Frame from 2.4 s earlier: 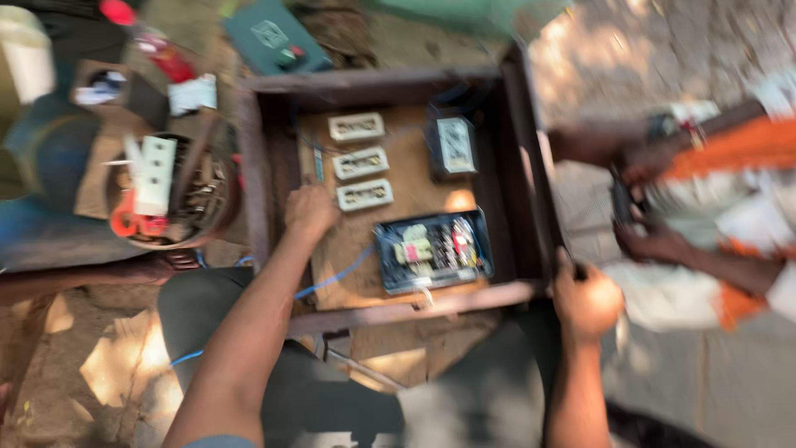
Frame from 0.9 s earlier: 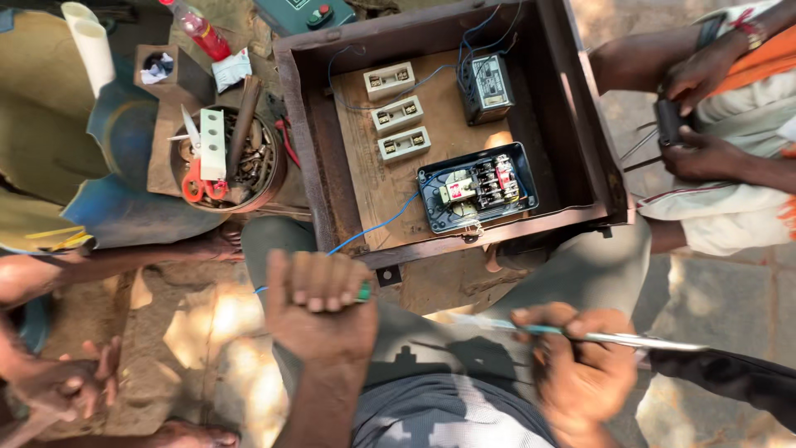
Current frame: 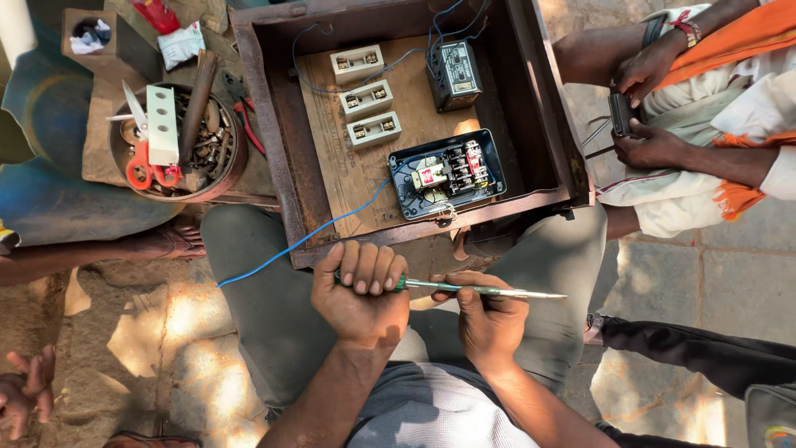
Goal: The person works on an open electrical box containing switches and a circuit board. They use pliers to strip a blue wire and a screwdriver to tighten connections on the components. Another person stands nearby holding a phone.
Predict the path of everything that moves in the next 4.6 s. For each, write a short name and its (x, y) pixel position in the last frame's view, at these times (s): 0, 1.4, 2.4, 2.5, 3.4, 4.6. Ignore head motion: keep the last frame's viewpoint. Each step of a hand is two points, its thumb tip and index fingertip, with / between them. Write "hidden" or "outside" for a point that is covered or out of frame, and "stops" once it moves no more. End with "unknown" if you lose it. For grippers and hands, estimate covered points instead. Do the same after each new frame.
green-handled screwdriver: (429, 285) (524, 137) (515, 144) (515, 145) (506, 150) (484, 153)
left hand: (336, 245)/(343, 281) (508, 158)/(529, 134) (493, 158)/(510, 148) (497, 159)/(506, 151) (495, 165)/(494, 158) (497, 157)/(496, 155)
right hand: (462, 292)/(453, 278) (533, 144)/(555, 112) (524, 144)/(538, 121) (525, 144)/(539, 122) (520, 154)/(526, 123) (534, 145)/(527, 135)

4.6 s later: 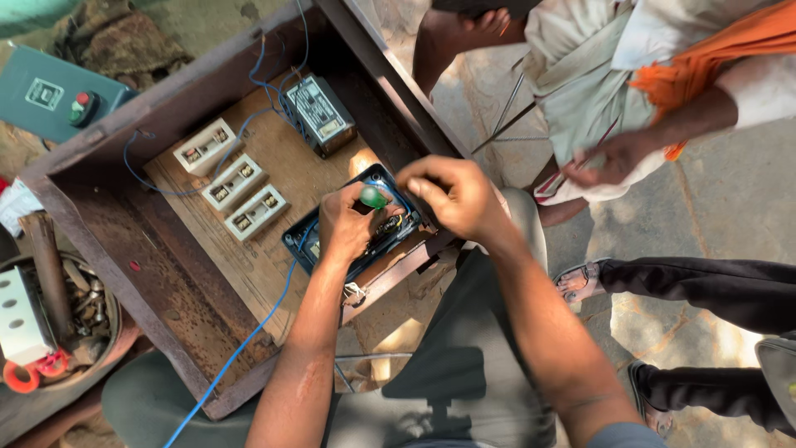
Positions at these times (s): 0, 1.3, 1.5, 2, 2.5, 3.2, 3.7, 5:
green-handled screwdriver: (374, 203) (283, 281) (286, 283) stops
left hand: (390, 201)/(389, 199) (312, 268)/(304, 267) stops
right hand: (411, 191)/(400, 182) (406, 208)/(403, 202) (410, 210)/(397, 199) (413, 218)/(408, 200) (411, 210)/(399, 198) (409, 211)/(394, 199) (399, 207)/(408, 203) (396, 204)/(391, 194)

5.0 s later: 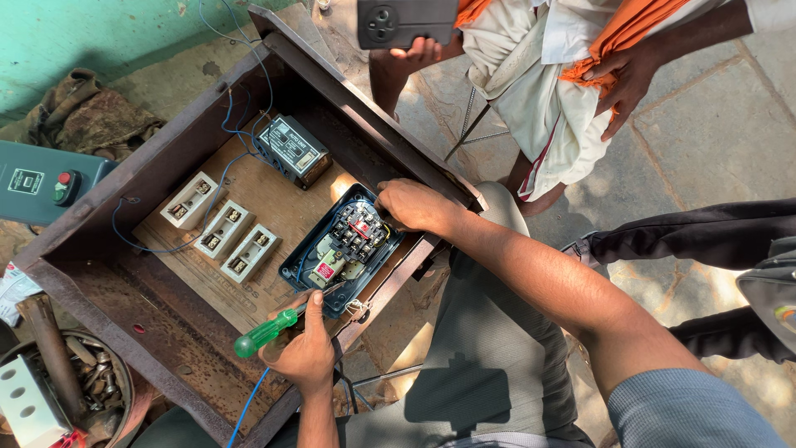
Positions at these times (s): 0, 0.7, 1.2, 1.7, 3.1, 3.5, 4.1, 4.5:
green-handled screwdriver: (296, 314) (294, 312) (336, 226) (293, 300) stops
left hand: (314, 294)/(310, 295) (313, 296)/(304, 292) (355, 220)/(353, 215) (313, 289)/(313, 284) (322, 284)/(320, 282) stops

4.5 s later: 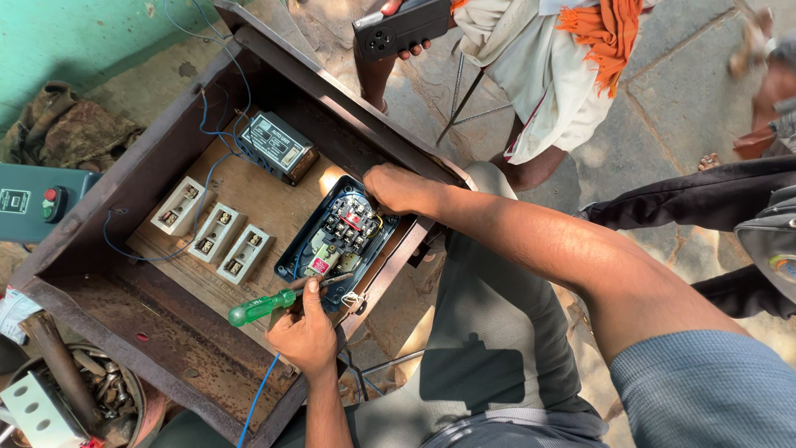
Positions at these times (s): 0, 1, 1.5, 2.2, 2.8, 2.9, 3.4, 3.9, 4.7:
green-handled screwdriver: (294, 295) (293, 294) (320, 222) (345, 202) (359, 204) (357, 204) (359, 199) (359, 211) (362, 202)
left hand: (310, 280)/(312, 277) (311, 279)/(312, 276) (342, 218)/(329, 207) (357, 200)/(350, 195) (379, 199)/(363, 196) (375, 201)/(358, 198) (375, 190)/(355, 164) (350, 190)/(364, 207) (323, 191)/(344, 192)
right hand: (381, 206)/(372, 197) (376, 209)/(375, 204) (392, 209)/(379, 211) (385, 210)/(384, 212) stops

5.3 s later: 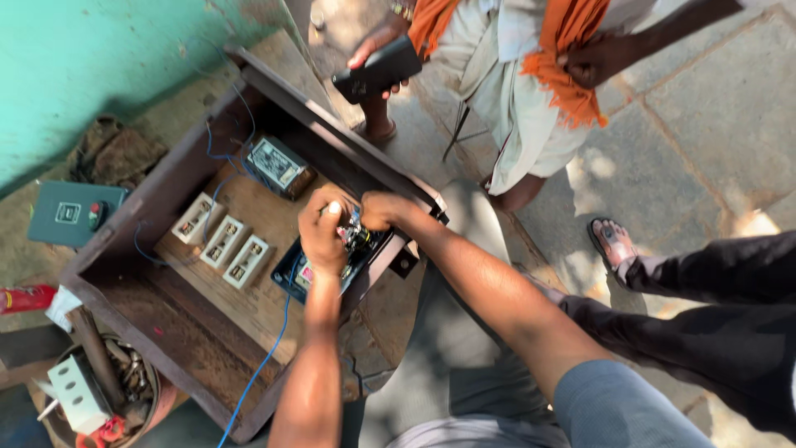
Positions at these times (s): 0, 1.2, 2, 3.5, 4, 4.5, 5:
green-handled screwdriver: (341, 224) (343, 233) hidden (253, 358) (265, 256) (261, 164) (327, 152)
long blue wire: (260, 370) (260, 370) (260, 370) (260, 370) (239, 431) (210, 371) (202, 368)
left hand: (341, 209)/(352, 217) (344, 207)/(357, 228) (325, 206)/(344, 215) (170, 329)/(210, 344) (284, 347)/(280, 343) (248, 314)/(243, 300) (237, 310)/(237, 298)
right hand: (369, 227)/(373, 226) (379, 226)/(379, 222) (373, 222)/(379, 224) (303, 355)/(298, 303) (301, 261)/(301, 232) (283, 169)/(273, 148) (342, 162)/(334, 146)

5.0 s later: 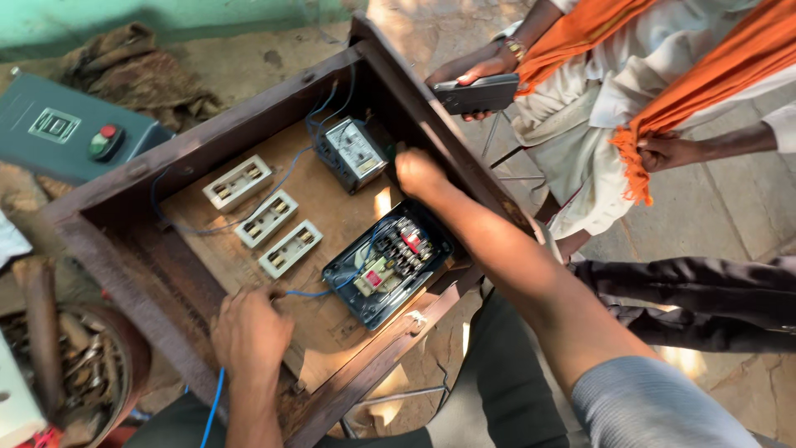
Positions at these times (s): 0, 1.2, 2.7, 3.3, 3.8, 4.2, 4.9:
green-handled screwdriver: (398, 154) (421, 179) stops
long blue wire: (223, 371) (253, 338) (248, 316) (202, 262) (202, 260) (210, 262) (213, 258)
left hand: (277, 304)/(276, 289) (311, 303)/(307, 297) (260, 322)/(240, 325) (313, 217)/(312, 219) (312, 276)/(313, 264) stops
right hand: (402, 169)/(397, 150) (430, 245)/(426, 235) (335, 258)/(335, 252) (332, 253)/(330, 237) (322, 235)/(326, 229) (337, 222)/(338, 217) (322, 221)/(326, 212)

